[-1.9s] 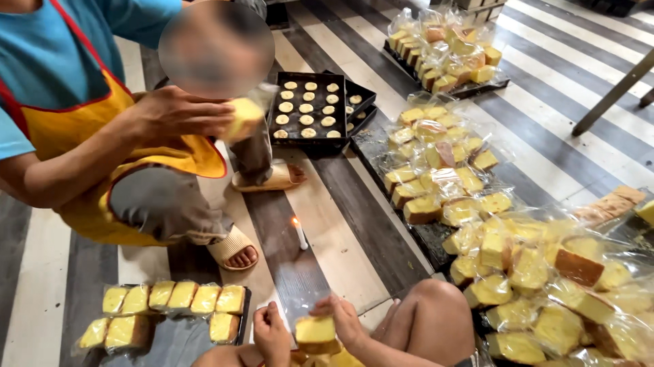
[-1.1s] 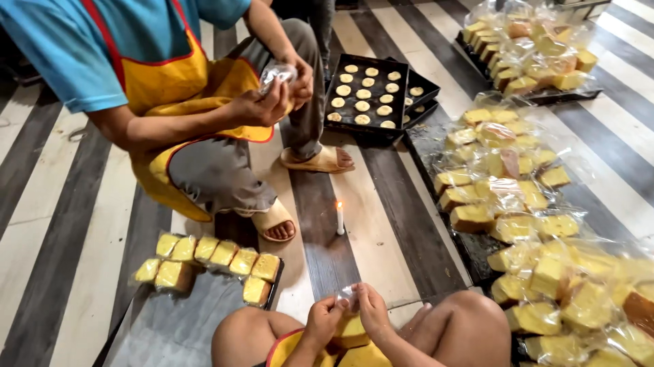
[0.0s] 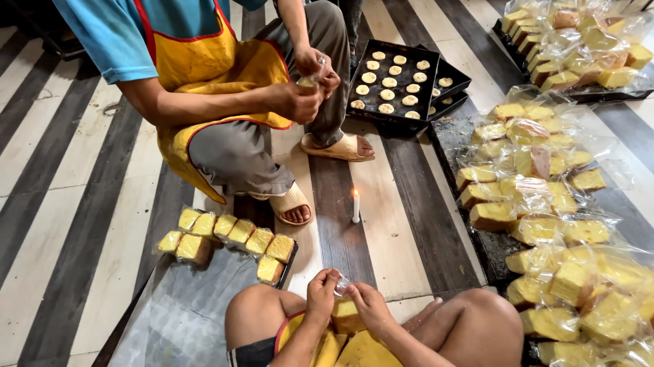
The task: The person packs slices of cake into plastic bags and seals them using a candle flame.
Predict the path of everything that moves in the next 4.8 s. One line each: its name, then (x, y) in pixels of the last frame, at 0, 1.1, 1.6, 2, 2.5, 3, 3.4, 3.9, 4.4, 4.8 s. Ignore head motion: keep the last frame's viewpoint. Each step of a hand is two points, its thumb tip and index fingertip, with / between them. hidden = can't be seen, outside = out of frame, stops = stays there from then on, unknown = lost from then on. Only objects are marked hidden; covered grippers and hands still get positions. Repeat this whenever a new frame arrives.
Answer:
yellow cake slice in clear bag: (347, 313) (345, 293) (342, 257) (342, 250) (340, 259) (322, 273) (257, 270) (229, 284) (229, 297) (250, 291)
yellow cake slice in clear bag: (493, 215) (493, 215) (493, 215) (493, 215) (493, 215) (493, 215) (493, 215) (493, 215) (469, 227) (476, 230)
left hand: (335, 270)/(340, 275) (331, 252)/(333, 253) (330, 234)/(333, 240) (327, 229)/(330, 234) (325, 243)/(317, 248) (339, 295)/(315, 269) (257, 271)/(242, 263) (242, 285)/(225, 263) (231, 288)/(227, 282) (225, 285)/(208, 283)
right hand: (350, 288)/(350, 292) (347, 274)/(343, 279) (342, 236)/(339, 247) (340, 232)/(337, 243) (340, 244)/(337, 249) (331, 259)/(331, 282) (325, 270)/(315, 274) (333, 271)/(329, 274) (454, 235)/(474, 216) (480, 222)/(479, 219)

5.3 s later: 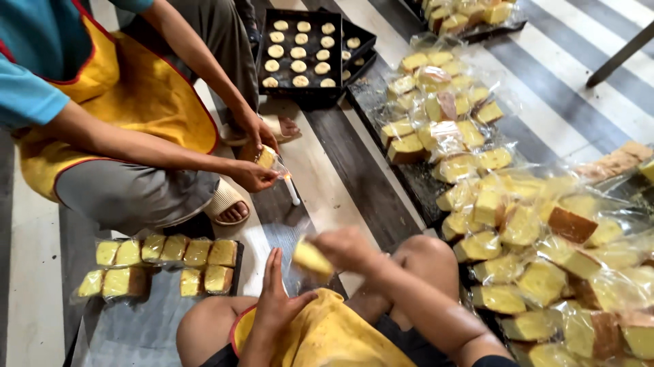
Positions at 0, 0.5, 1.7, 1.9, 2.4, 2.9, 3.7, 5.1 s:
yellow cake slice in clear bag: (312, 259) (302, 295) (306, 280) (303, 290) (290, 288) (290, 232) (287, 232) (171, 292)
left hand: (311, 289)/(281, 252) (300, 305)/(295, 281) (291, 263)/(293, 263) (285, 260)/(293, 266) (268, 249)/(275, 252) (278, 209)/(280, 214) (272, 215)/(269, 220) (188, 278)/(161, 275)
right hand: (314, 245)/(311, 237) (326, 238)/(327, 213) (307, 233)/(290, 238) (294, 247)/(289, 246) (281, 269)/(286, 270) (286, 206)/(286, 212) (284, 212)/(284, 218) (303, 249)/(299, 255)

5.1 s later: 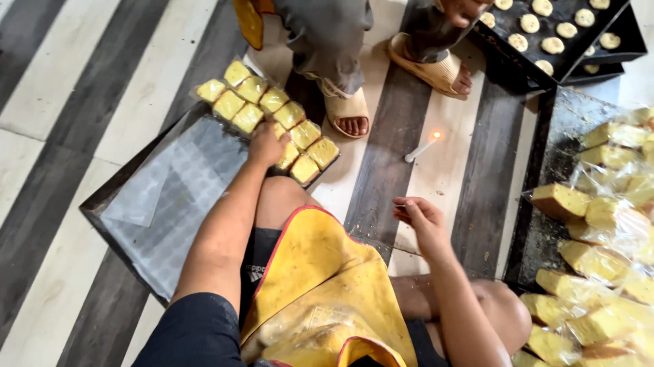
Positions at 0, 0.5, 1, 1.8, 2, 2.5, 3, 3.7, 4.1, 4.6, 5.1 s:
yellow cake slice in clear bag: (272, 134) (269, 133) (282, 144) stops
yellow cake slice in clear bag: (616, 215) (616, 215) (612, 236) (427, 280) (397, 265) (371, 255) (381, 243) (384, 239) (382, 249) (368, 240) (401, 207)
left hand: (290, 134)/(273, 113) (285, 131)/(276, 123) (317, 193)/(320, 187) (413, 292)/(430, 244) (394, 289)/(401, 247) (363, 272)/(371, 237) (372, 262)/(378, 227) (369, 203)/(363, 204) (388, 231)/(389, 233) (376, 196)/(378, 202) (406, 181)/(405, 181)
right hand: (411, 202)/(401, 202) (519, 229)/(525, 226) (590, 248)/(608, 241) (446, 235)/(438, 230) (448, 225)/(445, 215) (402, 253)/(406, 247) (414, 230)/(419, 208) (430, 218)/(406, 217) (419, 215)/(399, 212) (378, 222)/(379, 227) (414, 186)/(406, 194)

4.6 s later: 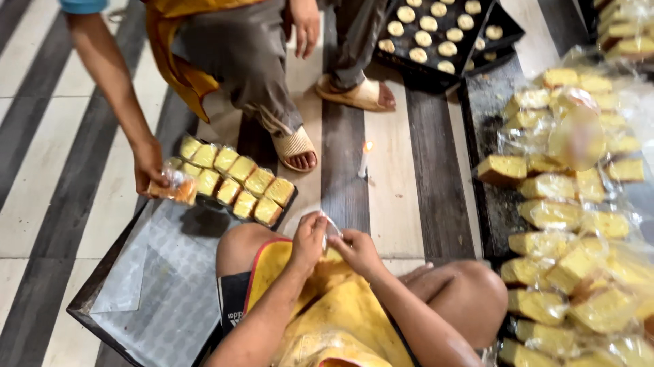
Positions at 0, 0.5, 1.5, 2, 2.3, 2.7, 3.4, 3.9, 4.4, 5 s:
yellow cake slice in clear bag: (330, 260) (349, 220) (328, 212) (315, 209) (299, 214) (304, 245) (198, 207) (167, 198) (184, 205) (198, 206)
left hand: (322, 217)/(327, 222) (344, 194)/(345, 195) (329, 196)/(316, 191) (333, 227)/(309, 195) (301, 221)/(287, 205) (300, 254)/(276, 228) (191, 209)/(186, 201) (161, 197)/(154, 190) (190, 218)/(169, 202) (203, 223)/(182, 200)
right hand: (331, 240)/(336, 244) (354, 196)/(350, 206) (338, 190)/(337, 198) (332, 206)/(325, 222) (333, 214)/(323, 224) (309, 260)/(304, 243) (313, 255)/(304, 248) (313, 255)/(306, 250) (307, 261)/(301, 257) (305, 263)/(300, 257)

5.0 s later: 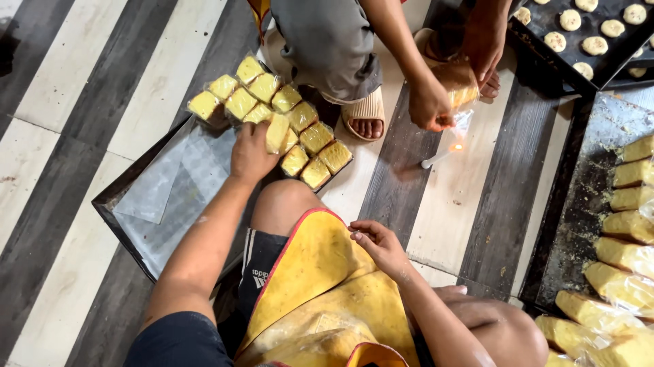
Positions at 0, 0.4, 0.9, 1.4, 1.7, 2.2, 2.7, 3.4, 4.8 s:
yellow cake slice in clear bag: (275, 134) (272, 135) (268, 119) (271, 122) (276, 123) (275, 126) (283, 124) stops
yellow cake slice in clear bag: (204, 106) (204, 106) (204, 106) (204, 106) (204, 106) (204, 106) (216, 116) (222, 144) (247, 118)
left hand: (275, 153)/(266, 122) (274, 148)/(270, 127) (283, 136)/(261, 103) (288, 126)/(261, 99) (295, 146)/(272, 113) (279, 133)/(262, 112) (238, 104)/(241, 106) (241, 140)/(211, 122) (253, 126)/(234, 110)
right hand: (357, 235)/(353, 226) (355, 236)/(351, 227) (353, 236)/(349, 226) (352, 242)/(350, 230) (353, 243)/(351, 230) (354, 246)/(351, 232) (357, 243)/(354, 232) (364, 243)/(362, 232) (385, 257)/(383, 249)

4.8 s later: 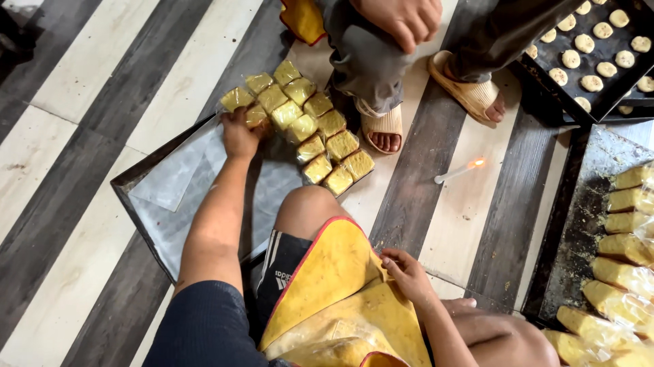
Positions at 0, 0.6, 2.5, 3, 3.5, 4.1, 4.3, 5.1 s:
yellow cake slice in clear bag: hidden hidden (556, 241) (450, 227) (410, 226) (402, 229) (398, 227) (412, 238)
left hand: (261, 126)/(244, 109) (301, 149)/(304, 159) (407, 225)/(412, 210) unknown
right hand: (386, 259)/(383, 252) (375, 253)/(374, 245) (590, 264)/(591, 254) (489, 223)/(486, 219) (439, 220)/(425, 218) (446, 218)/(427, 215) (452, 221)/(447, 218) (447, 229)/(429, 223)

